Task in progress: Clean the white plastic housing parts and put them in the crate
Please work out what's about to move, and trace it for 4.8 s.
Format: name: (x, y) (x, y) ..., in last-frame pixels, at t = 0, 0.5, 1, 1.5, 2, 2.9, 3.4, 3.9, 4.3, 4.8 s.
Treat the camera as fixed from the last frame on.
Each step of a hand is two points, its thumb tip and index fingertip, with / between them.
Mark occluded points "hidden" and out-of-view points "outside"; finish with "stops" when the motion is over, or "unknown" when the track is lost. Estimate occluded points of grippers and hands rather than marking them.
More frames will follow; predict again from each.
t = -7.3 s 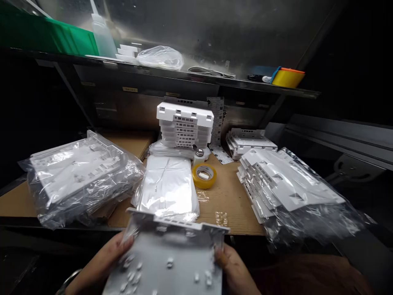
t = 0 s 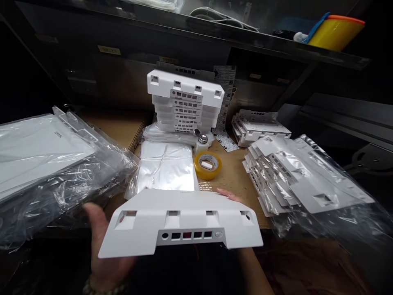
white plastic housing cover: (182, 218) (155, 202) (152, 205) (152, 208) (157, 209) (170, 199) (157, 201) (160, 201) (176, 196) (179, 192)
small white cleaning sponge: (208, 165) (221, 162) (239, 159) (201, 200) (205, 196) (234, 203) (165, 221) (173, 215) (220, 213) (253, 196)
left hand: (105, 197)/(139, 187) (113, 213)/(127, 188) (103, 223)/(101, 201) (114, 228)/(111, 203) (119, 236)/(115, 201) (111, 197)/(129, 181) (132, 222)/(125, 198) (133, 217)/(132, 191) (124, 198)/(142, 184) (112, 197)/(145, 180)
right hand: (215, 210)/(216, 196) (203, 160)/(205, 162) (230, 165)/(233, 157) (196, 199)/(195, 195) (204, 197)/(203, 193) (232, 204)/(239, 199) (172, 224)/(167, 224) (182, 219)/(178, 218) (222, 210)/(227, 209) (258, 190)/(260, 191)

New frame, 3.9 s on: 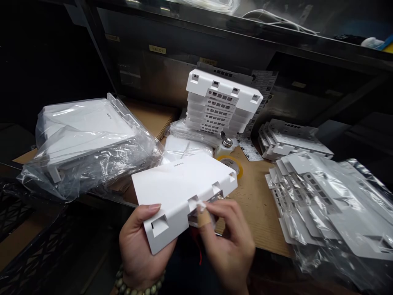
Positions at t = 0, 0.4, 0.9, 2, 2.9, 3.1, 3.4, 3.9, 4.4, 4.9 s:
white plastic housing cover: (183, 193) (197, 192) (202, 188) (205, 205) (196, 192) (185, 189) (179, 192) (185, 188) (184, 190) (183, 191)
small white cleaning sponge: (203, 208) (253, 220) (287, 213) (279, 210) (287, 204) (264, 175) (236, 139) (229, 141) (197, 194) (195, 193)
left hand: (159, 201)/(160, 177) (151, 181)/(168, 172) (142, 178)/(171, 170) (174, 193)/(175, 171) (179, 201)/(184, 197) (170, 197)/(174, 192) (170, 204)/(173, 194) (175, 209)/(180, 193) (175, 210)/(184, 193) (175, 211)/(183, 194)
right hand: (204, 215)/(202, 213) (248, 218)/(253, 219) (292, 209)/(292, 210) (276, 211)/(270, 207) (284, 205)/(284, 201) (263, 176)/(259, 171) (236, 139)/(234, 139) (234, 139)/(229, 141) (195, 196)/(190, 192) (196, 193)/(190, 190)

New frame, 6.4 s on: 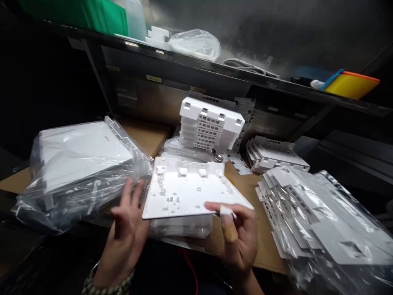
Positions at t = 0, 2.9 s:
white plastic housing cover: (193, 191) (183, 228)
small white cleaning sponge: (227, 212) (241, 188)
left hand: (123, 194)/(134, 176) (147, 211)/(137, 192)
right hand: (226, 216)/(224, 209) (252, 194)/(249, 187)

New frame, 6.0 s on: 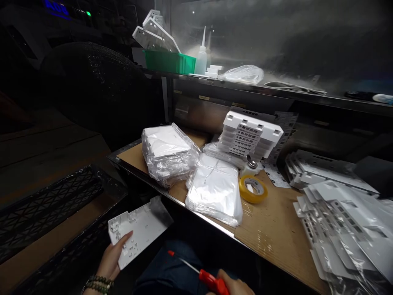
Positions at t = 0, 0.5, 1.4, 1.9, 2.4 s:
white plastic housing cover: (140, 229) (180, 235) (288, 250) (292, 261) (211, 237)

